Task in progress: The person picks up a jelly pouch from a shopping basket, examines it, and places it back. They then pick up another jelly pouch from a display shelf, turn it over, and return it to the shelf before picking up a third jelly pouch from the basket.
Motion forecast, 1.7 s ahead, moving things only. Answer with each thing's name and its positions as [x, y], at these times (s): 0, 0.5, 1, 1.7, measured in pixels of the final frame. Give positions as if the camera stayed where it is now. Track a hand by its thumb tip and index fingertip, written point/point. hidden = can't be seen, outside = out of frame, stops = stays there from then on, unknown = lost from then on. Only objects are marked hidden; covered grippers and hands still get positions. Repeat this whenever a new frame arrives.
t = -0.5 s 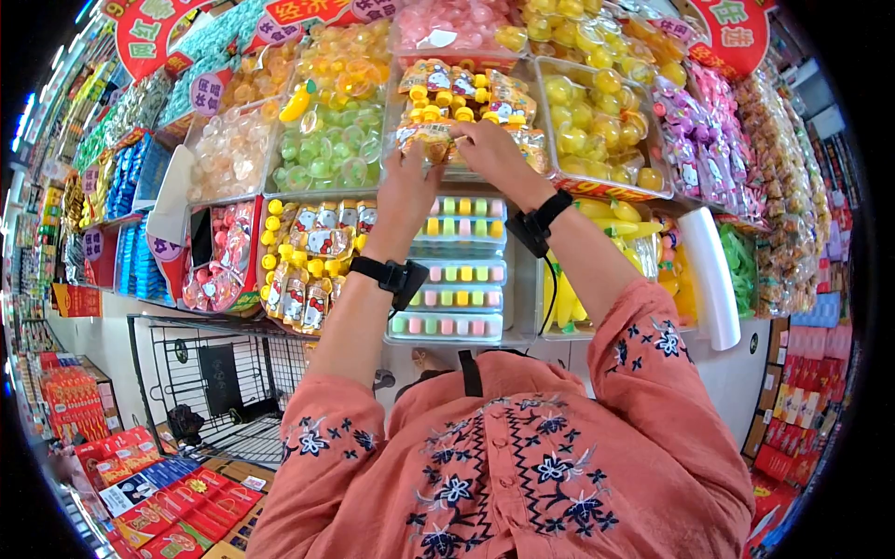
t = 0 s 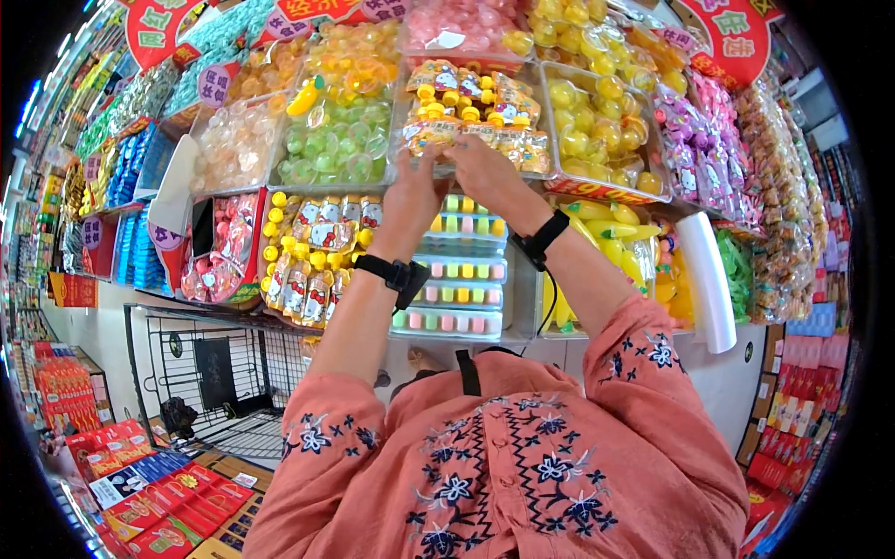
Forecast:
left hand: [445, 181]/[428, 146] [343, 266]/[344, 258] [289, 380]/[300, 386] [297, 400]/[303, 401]
right hand: [459, 167]/[447, 153] [426, 269]/[417, 265] [356, 357]/[358, 354] [329, 368]/[333, 369]

